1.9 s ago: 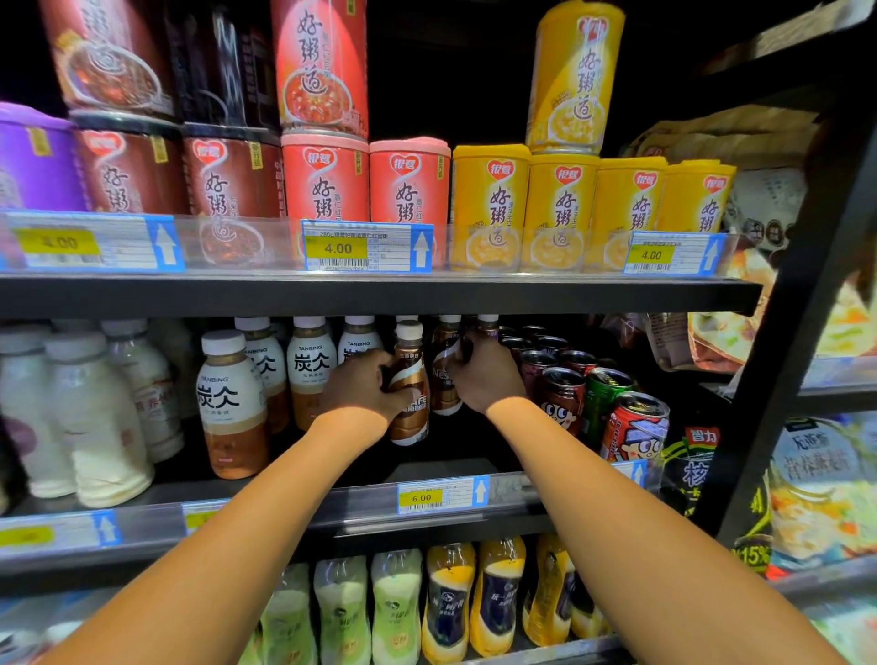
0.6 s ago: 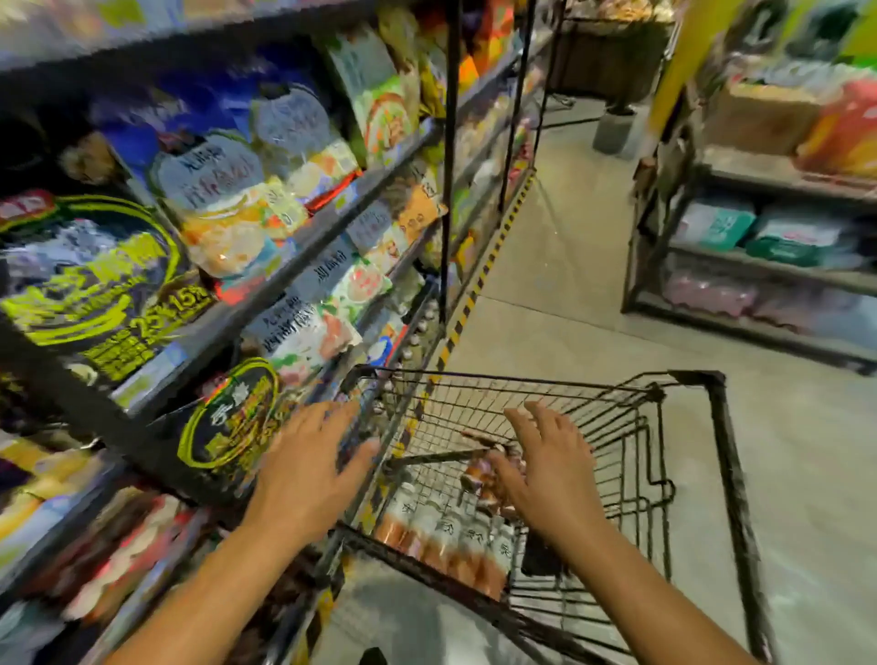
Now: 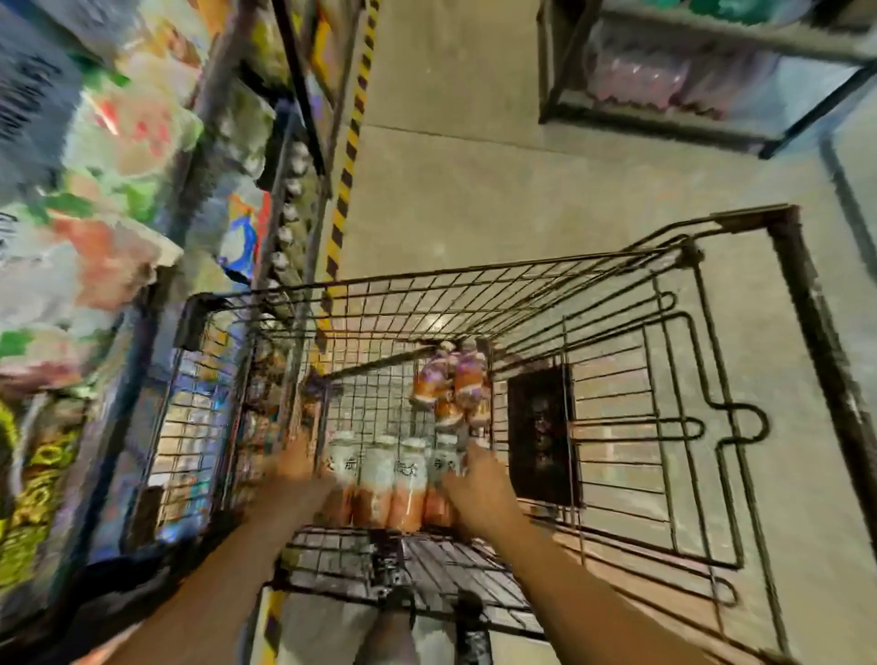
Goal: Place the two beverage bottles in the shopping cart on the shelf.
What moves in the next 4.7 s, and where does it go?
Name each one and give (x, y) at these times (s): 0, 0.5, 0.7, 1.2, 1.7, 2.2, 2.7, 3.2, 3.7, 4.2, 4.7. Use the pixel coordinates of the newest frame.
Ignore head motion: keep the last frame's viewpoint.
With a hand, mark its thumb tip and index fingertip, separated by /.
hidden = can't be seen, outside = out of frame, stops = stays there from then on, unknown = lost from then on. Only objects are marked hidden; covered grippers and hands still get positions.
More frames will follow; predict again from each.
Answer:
white and orange latte bottle: (340, 477) (339, 475) (336, 474) (318, 448) outside hidden hidden hidden hidden hidden hidden
white and orange latte bottle: (408, 483) (401, 472) (399, 473) (402, 452) (259, 588) hidden hidden hidden hidden hidden hidden
left hand: (345, 470)/(315, 481) (347, 484)/(326, 465) (346, 484)/(323, 462) (337, 458)/(312, 436) outside unknown
right hand: (437, 479)/(450, 459) (387, 487)/(405, 479) (391, 481)/(407, 474) (390, 470)/(410, 443) (242, 635)/(288, 490) unknown

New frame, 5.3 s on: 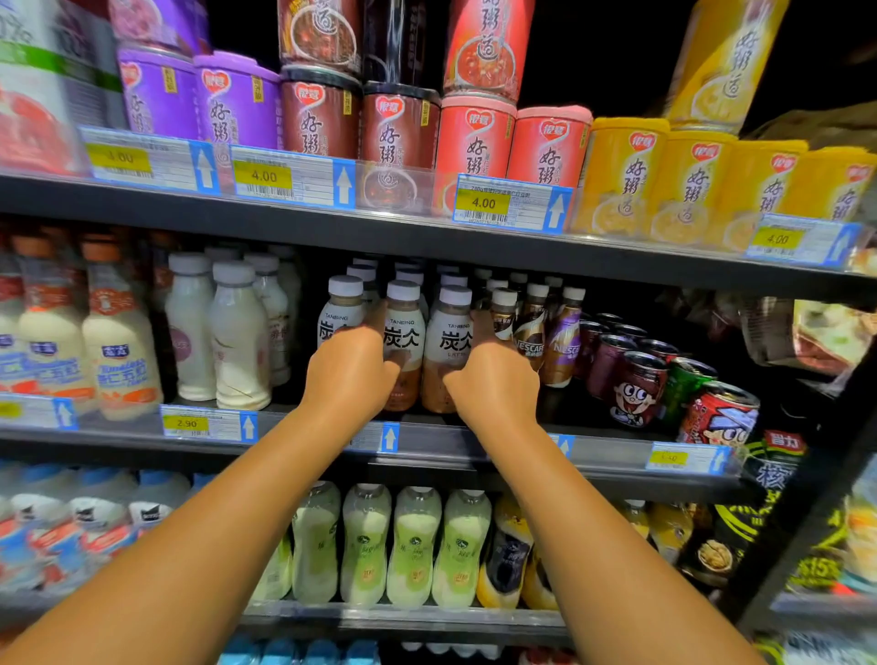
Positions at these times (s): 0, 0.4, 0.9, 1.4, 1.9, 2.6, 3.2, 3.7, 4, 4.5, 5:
white and orange latte bottle: (400, 346) (401, 345) (400, 342) (393, 306) stops
left hand: (399, 352)/(371, 370) (397, 350)/(374, 342) (401, 348)/(365, 366) (481, 450)/(478, 378) outside outside outside outside outside outside outside
right hand: (462, 372)/(474, 376) (451, 362)/(473, 328) (450, 367)/(469, 371) (527, 454)/(547, 390) outside outside outside outside outside outside outside

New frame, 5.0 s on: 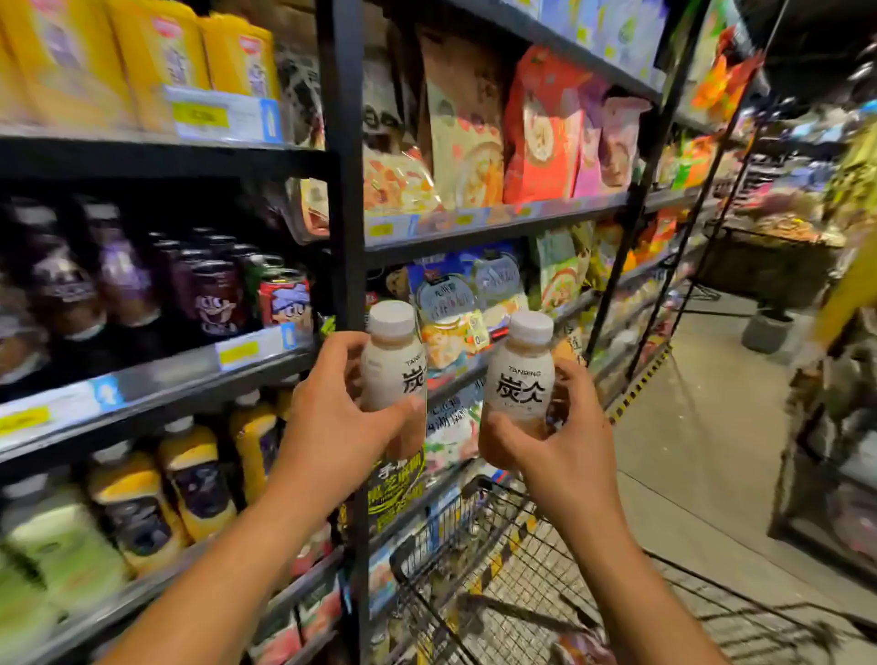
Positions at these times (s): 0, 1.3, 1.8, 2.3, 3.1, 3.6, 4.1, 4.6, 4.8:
white and orange latte bottle: (393, 380) outside outside outside outside outside stops
white and orange latte bottle: (518, 388) outside outside outside outside stops
left hand: (422, 400)/(381, 347) outside outside outside outside outside (325, 461)/(315, 400) (579, 563)/(558, 534) (583, 584)/(565, 559)
right hand: (489, 420)/(533, 368) outside outside outside outside outside (366, 462)/(395, 405) (644, 602)/(667, 601) (647, 641)/(677, 650)

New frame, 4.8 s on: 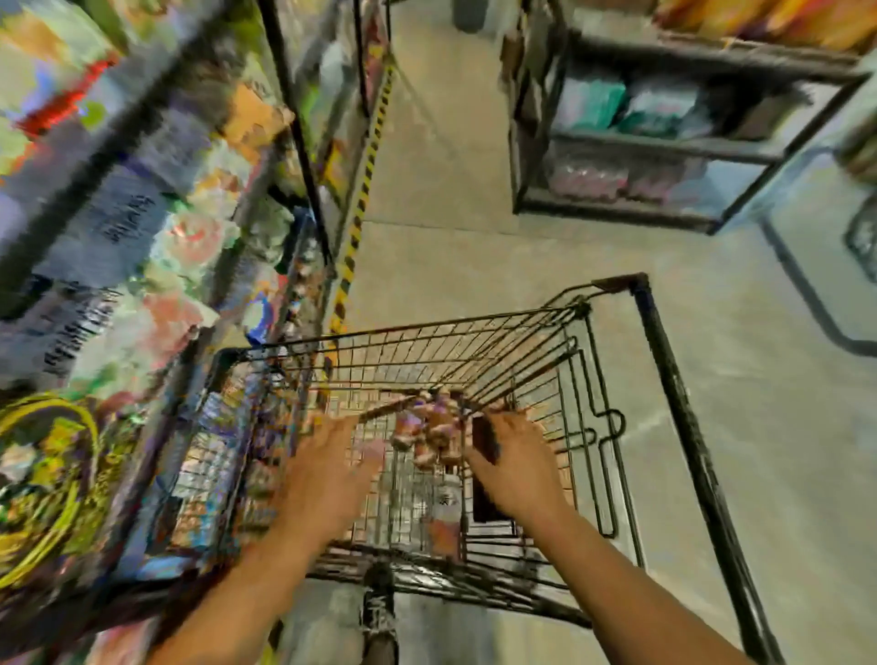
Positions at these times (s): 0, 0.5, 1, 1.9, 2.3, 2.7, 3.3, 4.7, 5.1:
purple Nescafe coffee bottle: (410, 424) (410, 424) (416, 412) (309, 380) outside hidden hidden hidden hidden
purple Nescafe coffee bottle: (441, 420) (441, 420) (438, 407) (385, 359) (138, 269) hidden hidden hidden hidden
left hand: (379, 443)/(353, 416) (390, 430)/(383, 422) (417, 430)/(406, 420) (329, 422)/(299, 383) outside unknown
right hand: (462, 443)/(488, 418) (430, 434)/(441, 435) (431, 416)/(437, 414) (381, 399)/(394, 358) (145, 384)/(181, 264) unknown

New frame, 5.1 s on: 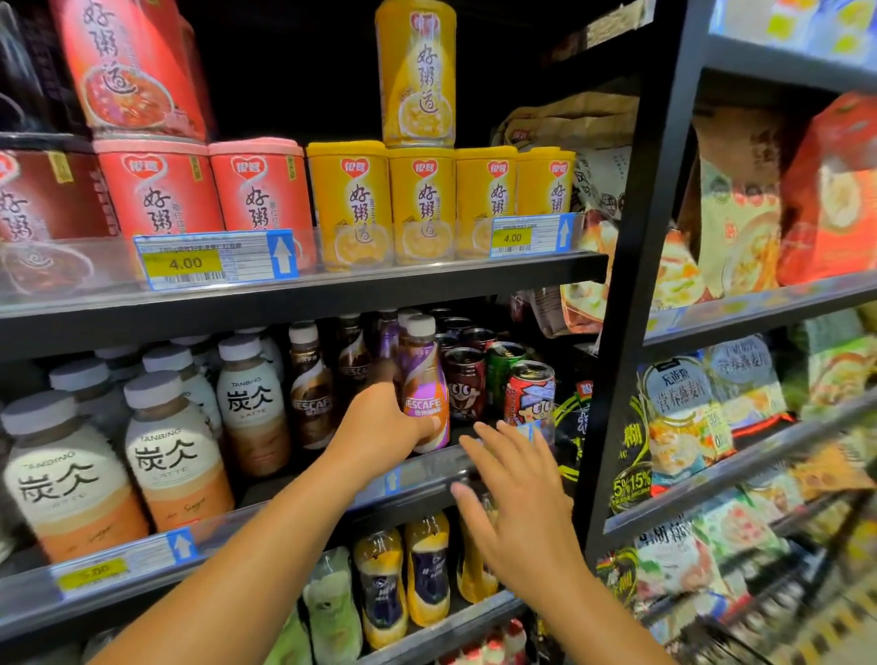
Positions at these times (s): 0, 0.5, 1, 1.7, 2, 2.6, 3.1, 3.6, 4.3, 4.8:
brown Nescafe coffee bottle: outside outside outside outside outside outside outside outside outside (774, 526)
left hand: (436, 416)/(410, 407) (453, 423)/(424, 408) (446, 396)/(414, 392) outside outside outside outside outside outside (804, 593)/(775, 508)
right hand: (458, 477)/(463, 432) (463, 506)/(468, 438) (481, 512)/(490, 439) outside outside outside outside outside outside (850, 585)/outside

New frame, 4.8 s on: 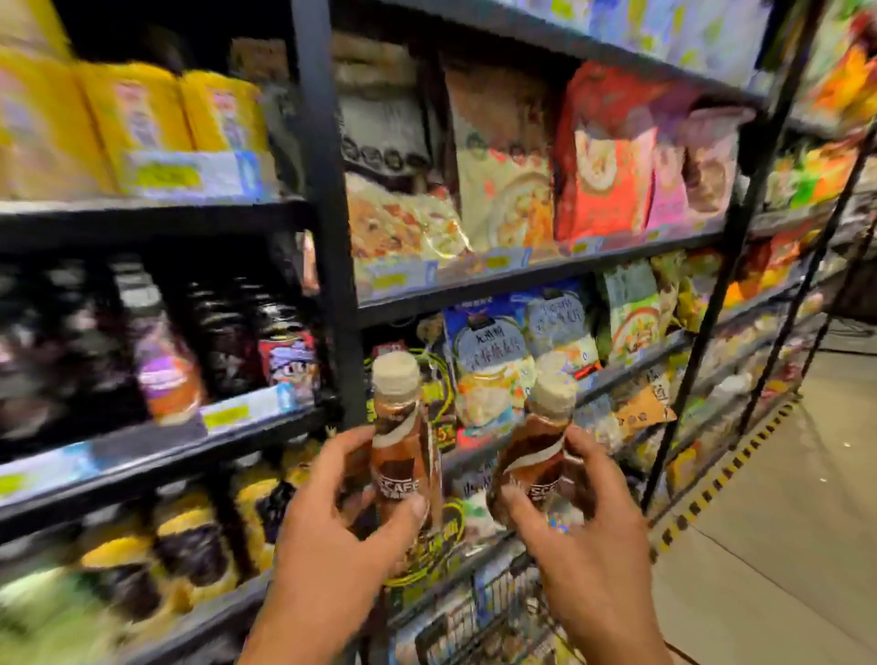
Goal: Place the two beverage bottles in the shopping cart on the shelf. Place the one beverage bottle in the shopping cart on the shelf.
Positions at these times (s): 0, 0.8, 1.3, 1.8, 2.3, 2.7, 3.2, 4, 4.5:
brown Nescafe coffee bottle: (403, 455) outside outside outside outside outside outside hidden hidden
brown Nescafe coffee bottle: (533, 452) (87, 382) outside (28, 372) (36, 344) (64, 334) (37, 334) hidden hidden
left hand: (426, 513)/(394, 437) outside outside outside outside outside outside outside outside
right hand: (497, 499)/(541, 431) (69, 426)/(112, 356) outside/(31, 359) (8, 403)/(67, 381) (80, 378)/(71, 386) (86, 378)/(101, 347) (71, 374)/(79, 360) outside/(561, 655) outside

